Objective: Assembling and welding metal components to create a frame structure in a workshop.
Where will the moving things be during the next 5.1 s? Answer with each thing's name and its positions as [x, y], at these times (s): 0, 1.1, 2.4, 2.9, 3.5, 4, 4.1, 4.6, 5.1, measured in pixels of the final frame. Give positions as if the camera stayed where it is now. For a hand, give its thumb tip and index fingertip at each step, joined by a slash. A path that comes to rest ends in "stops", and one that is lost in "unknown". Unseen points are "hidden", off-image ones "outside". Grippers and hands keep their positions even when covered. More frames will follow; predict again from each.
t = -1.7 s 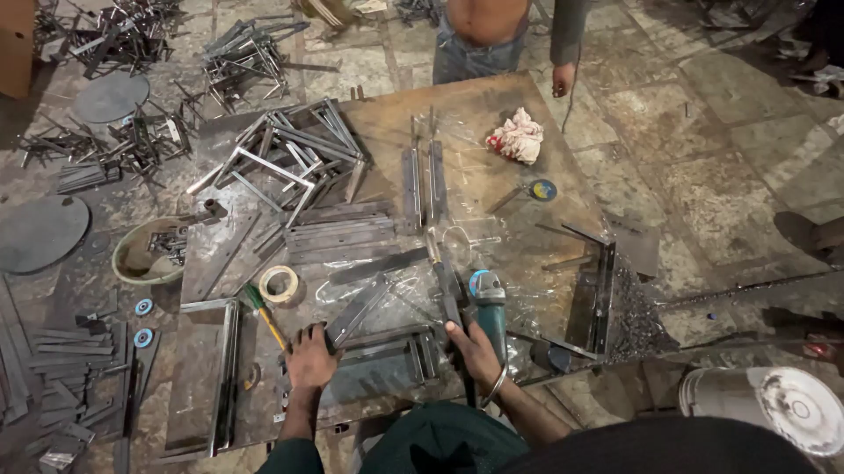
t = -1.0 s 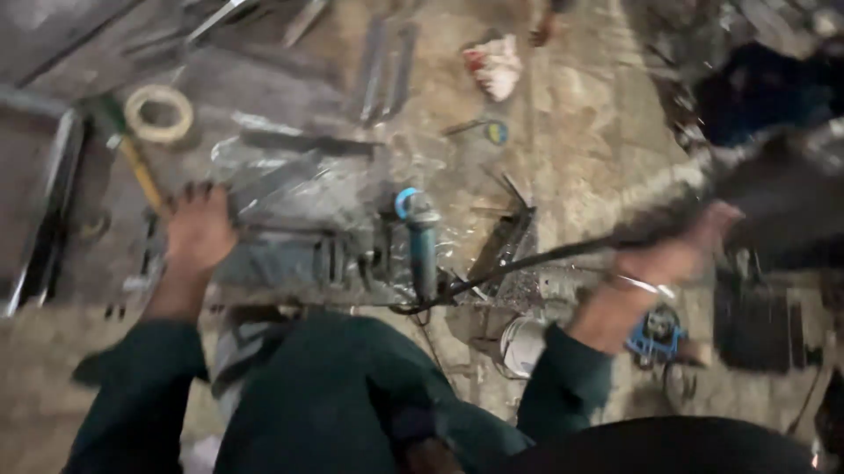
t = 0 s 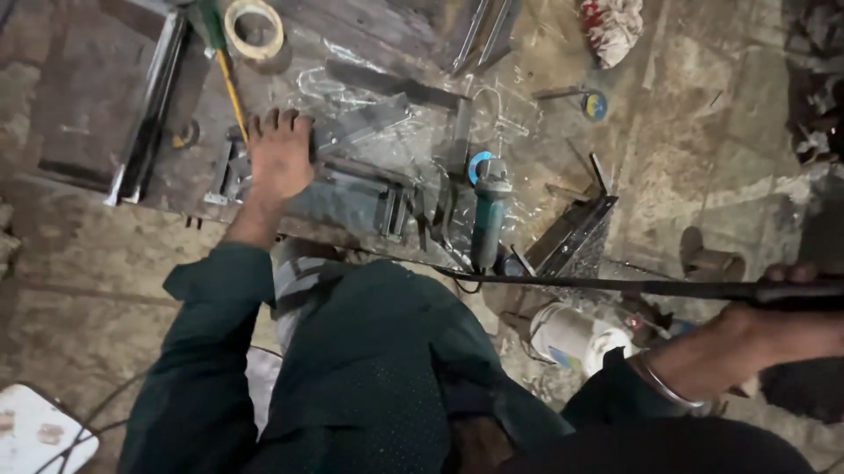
black MIG welding torch: [804, 292] [792, 226] outside [809, 211] outside outside outside outside outside
flat steel bar with holes and rod: [356, 126] [360, 120] [375, 118] [355, 123] [372, 118] [364, 123] [366, 118] [356, 120] [367, 116]
left hand: [319, 161]/[306, 119] [325, 158]/[314, 115] [337, 157]/[327, 111] [317, 148]/[308, 112] [332, 151]/[320, 113] [330, 159]/[316, 116] [329, 157]/[315, 114] [322, 141]/[308, 110] [325, 149]/[321, 108]
right hand: outside/[842, 286] [823, 255]/[781, 243] outside [808, 227]/[780, 215] unknown

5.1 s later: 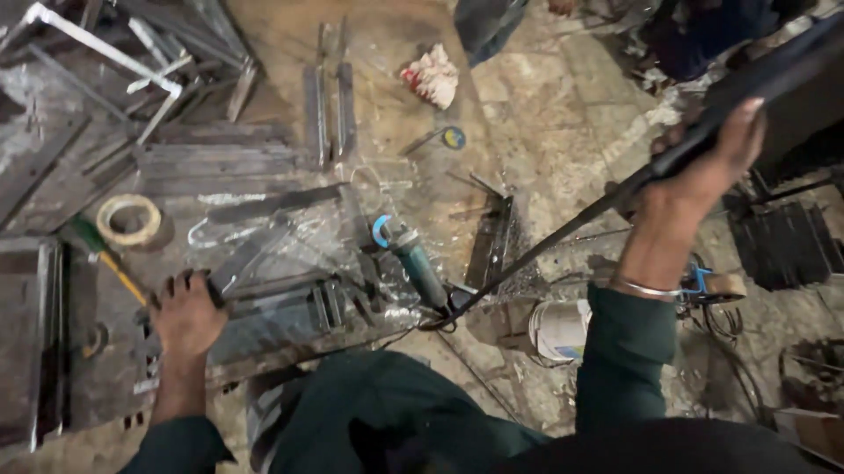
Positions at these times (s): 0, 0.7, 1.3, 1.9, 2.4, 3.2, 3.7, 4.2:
black MIG welding torch: [741, 97] [736, 111] [688, 101] [747, 100] [726, 111] [609, 135] [489, 178] [410, 209]
right hand: [759, 101]/[734, 91] [746, 122]/[730, 117] [686, 106]/[670, 112] [745, 112]/[731, 116] [730, 117]/[719, 117] [607, 150]/[598, 151] [488, 196]/[483, 194] [407, 223]/[405, 211]

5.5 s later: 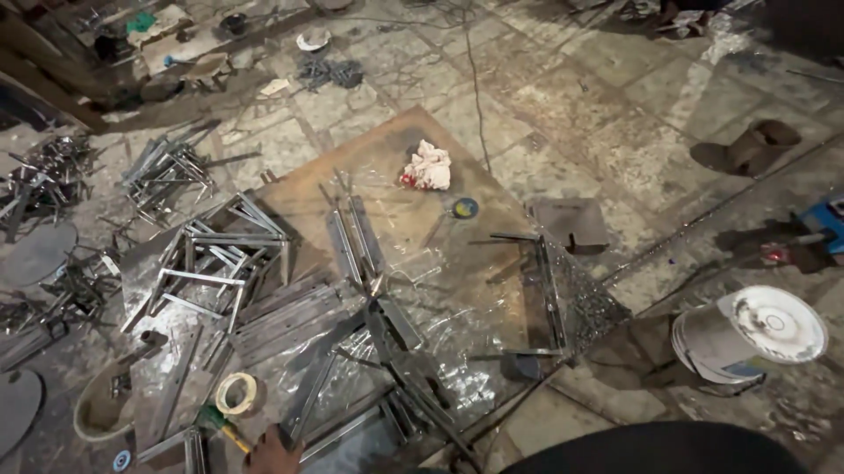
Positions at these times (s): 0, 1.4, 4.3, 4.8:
flat steel bar with holes and rod: [310, 392] [326, 402] [341, 400] [351, 404]
left hand: [303, 441]/[275, 423] [324, 459]/[291, 449] [338, 431]/[326, 419] [356, 430]/[348, 418]

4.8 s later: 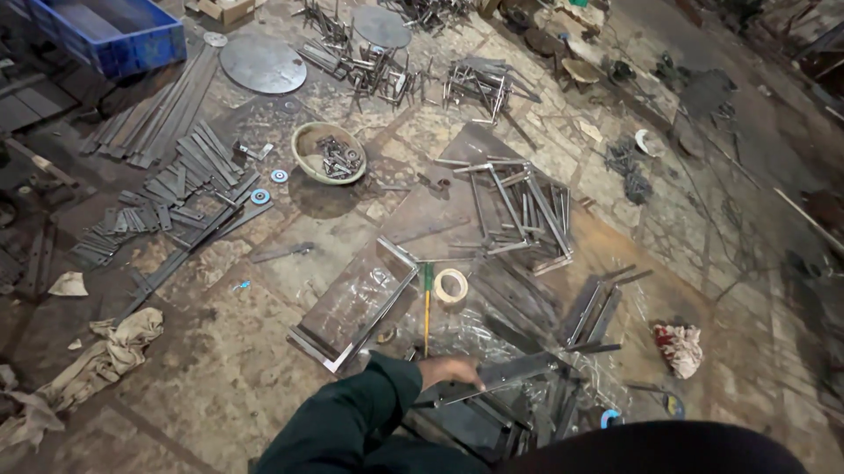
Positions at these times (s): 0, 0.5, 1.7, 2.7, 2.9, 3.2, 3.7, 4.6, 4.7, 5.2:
flat steel bar with holes and rod: [498, 375] [510, 379] [515, 400] [520, 396] [519, 396] [519, 396] [521, 390] [485, 381] [480, 374] [455, 369]
left hand: [484, 390]/[481, 374] [490, 393]/[484, 378] [465, 411]/[474, 413] [491, 413]/[486, 413] [489, 412]/[479, 413] [489, 406]/[476, 401] [484, 399]/[480, 397] [453, 384]/[441, 379] [452, 378]/[445, 373] [427, 369]/[415, 364]

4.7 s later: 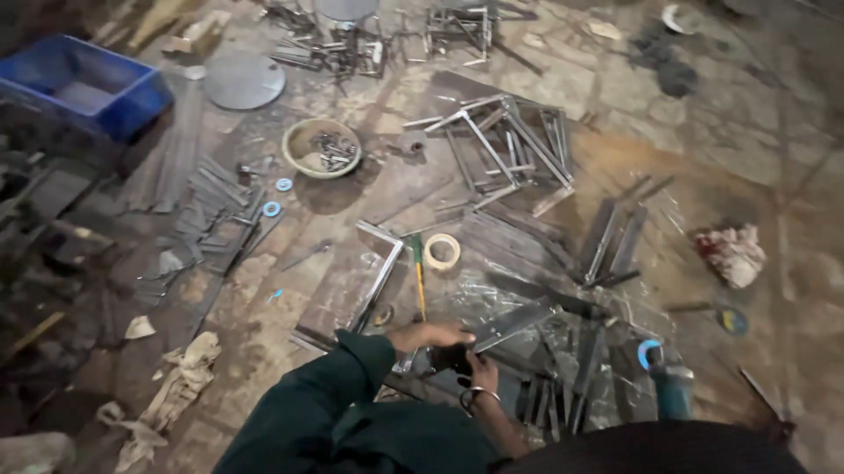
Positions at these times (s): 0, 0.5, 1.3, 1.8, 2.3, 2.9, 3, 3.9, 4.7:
black MIG welding torch: [588, 353] [588, 353] [588, 353] [588, 353] [588, 353] [588, 353] [588, 353] [560, 364] [597, 440]
flat steel bar with holes and rod: [504, 329] [475, 330] [476, 341] [474, 343] [461, 341] [498, 356] [500, 357] [463, 343] [469, 352]
left hand: [475, 339]/[472, 336] [443, 335]/[435, 334] [450, 354]/[444, 356] [436, 362]/[432, 363] [444, 355]/[436, 357] [463, 350]/[448, 355] [461, 349]/[445, 356] [437, 362]/[426, 354] [434, 370]/[432, 344]
right hand: [470, 349]/[466, 352] [509, 344]/[502, 351] [507, 328]/[506, 336] [503, 332]/[503, 334] [487, 335]/[483, 339] [562, 346]/[542, 350] [567, 345]/[550, 351] [540, 384]/[566, 396] [591, 463]/outside

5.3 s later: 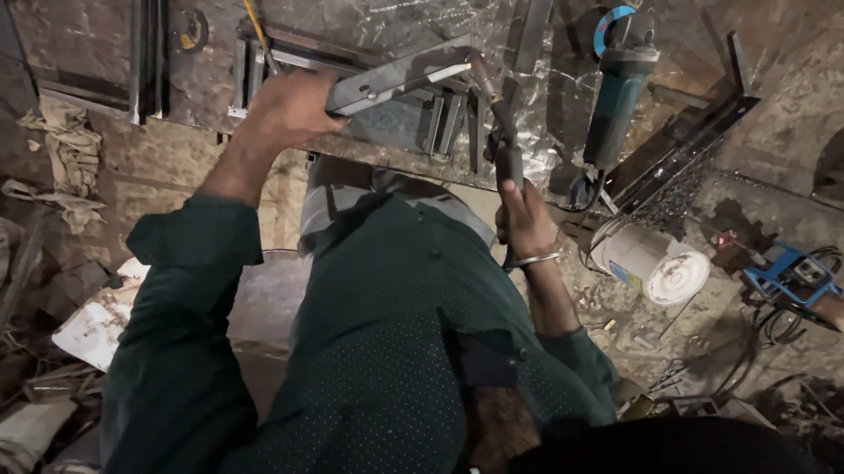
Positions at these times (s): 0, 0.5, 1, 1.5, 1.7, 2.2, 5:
black MIG welding torch: [505, 151] [504, 151] [506, 153] [507, 151] [508, 154] [517, 147] [378, 185]
right hand: [509, 179]/[503, 192] [506, 178]/[501, 187] [507, 177]/[502, 187] [508, 177]/[503, 186] [509, 176]/[504, 188] [518, 174]/[512, 181] [409, 191]/[430, 176]

